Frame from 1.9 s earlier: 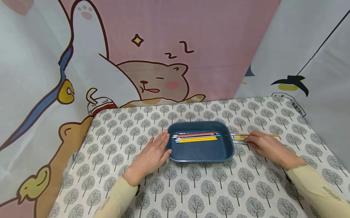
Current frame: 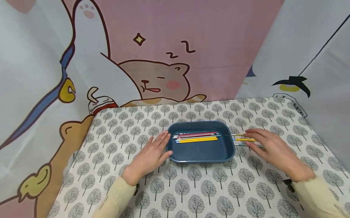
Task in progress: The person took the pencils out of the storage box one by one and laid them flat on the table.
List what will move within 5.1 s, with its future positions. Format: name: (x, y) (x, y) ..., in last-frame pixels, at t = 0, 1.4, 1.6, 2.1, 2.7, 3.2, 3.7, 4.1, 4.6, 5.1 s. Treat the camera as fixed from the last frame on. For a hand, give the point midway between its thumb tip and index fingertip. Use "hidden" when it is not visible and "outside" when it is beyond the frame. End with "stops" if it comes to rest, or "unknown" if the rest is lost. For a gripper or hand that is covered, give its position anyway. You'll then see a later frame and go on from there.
yellow pencil with blue cap: (197, 140) (197, 140) (197, 140) (197, 140) (197, 140) (197, 141) (197, 143) (198, 144) (200, 146) (201, 148)
right hand: (249, 141) (194, 139) (191, 139) (187, 143) (186, 144) (186, 144) (188, 147) (189, 147) (192, 150) (194, 151)

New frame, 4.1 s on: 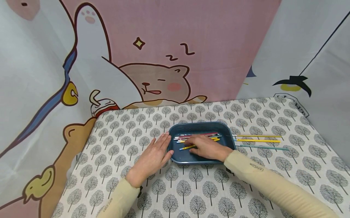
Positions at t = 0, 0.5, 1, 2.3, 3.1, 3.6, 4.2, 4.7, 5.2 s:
yellow pencil with blue cap: (199, 145) (201, 147) (202, 148) (206, 143) (212, 139) (222, 139) (241, 138) (254, 140) (261, 143)
right hand: (190, 148) (193, 151) (195, 152) (196, 143) (204, 141) (214, 139) (235, 138) (247, 139) (256, 143)

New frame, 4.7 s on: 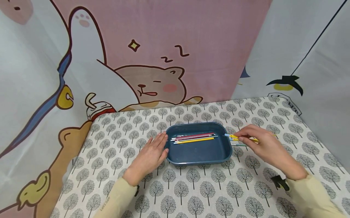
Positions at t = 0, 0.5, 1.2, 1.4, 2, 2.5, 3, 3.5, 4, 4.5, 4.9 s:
yellow pencil with blue cap: (249, 139) (255, 142) (256, 148) (257, 148) stops
right hand: (242, 138) (251, 142) (253, 147) (253, 148) (250, 149) stops

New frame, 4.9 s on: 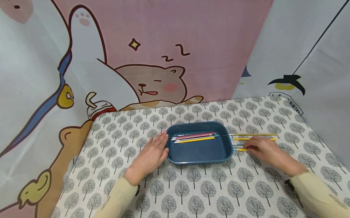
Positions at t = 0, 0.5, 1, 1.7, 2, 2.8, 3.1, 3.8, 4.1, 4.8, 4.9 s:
right hand: (250, 150) (252, 147) (241, 141) (210, 141) (199, 141) (186, 143) (184, 145) (183, 145) (184, 146) (185, 148) (185, 149)

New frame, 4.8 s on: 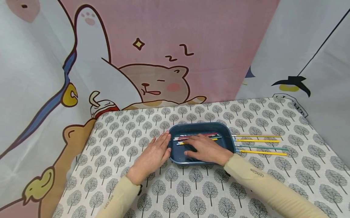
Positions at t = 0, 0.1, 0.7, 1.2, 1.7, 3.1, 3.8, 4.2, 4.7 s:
yellow pencil with blue cap: (197, 142) (197, 142) (200, 145) (201, 149) (202, 150) (207, 144) (220, 143) (231, 143) (246, 145)
right hand: (187, 148) (188, 149) (191, 151) (195, 153) (196, 154) (198, 147) (213, 145) (226, 144) (240, 145)

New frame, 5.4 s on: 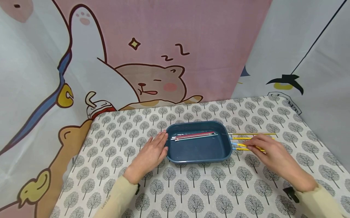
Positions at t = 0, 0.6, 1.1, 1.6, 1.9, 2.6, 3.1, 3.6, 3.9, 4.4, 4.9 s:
yellow pencil with blue cap: (255, 148) (258, 151) (258, 152) stops
right hand: (251, 148) (253, 152) (253, 153) (251, 154) (251, 154) (250, 155) (250, 155) (250, 155) (250, 155) (250, 150) (235, 141)

